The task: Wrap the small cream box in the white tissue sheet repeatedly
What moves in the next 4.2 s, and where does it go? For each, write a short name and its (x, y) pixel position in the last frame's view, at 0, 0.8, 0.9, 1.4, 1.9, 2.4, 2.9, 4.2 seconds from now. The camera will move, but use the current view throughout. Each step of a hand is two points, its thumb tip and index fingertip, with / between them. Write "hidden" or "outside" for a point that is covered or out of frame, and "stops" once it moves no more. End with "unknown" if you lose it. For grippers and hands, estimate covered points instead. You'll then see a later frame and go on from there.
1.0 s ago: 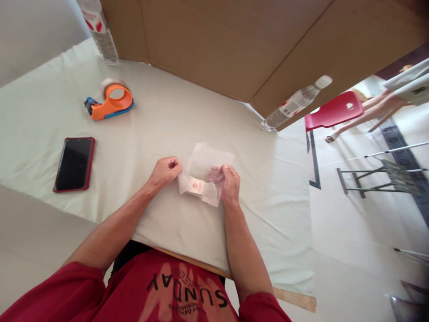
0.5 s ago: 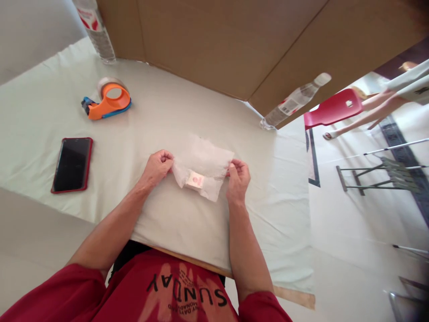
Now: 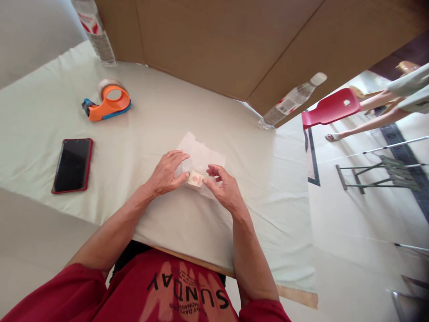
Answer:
small cream box: (195, 180) (193, 180) (194, 181) (243, 181) stops
white tissue sheet: (200, 165) (197, 172) (197, 173) (196, 175) (196, 172) (194, 176) (195, 181) (196, 177)
left hand: (186, 172)/(190, 158) (188, 193)/(196, 165) (188, 197)/(196, 166) (190, 195)/(195, 164) (190, 196)/(196, 164) (190, 198)/(197, 166) (189, 199)/(195, 166) (189, 185)/(194, 161)
right hand: (204, 178)/(206, 167) (195, 191)/(199, 173) (196, 188)/(198, 171) (243, 187)/(251, 175) (200, 186)/(201, 171) (200, 188)/(203, 170) (205, 181)/(210, 169) (210, 178)/(212, 166)

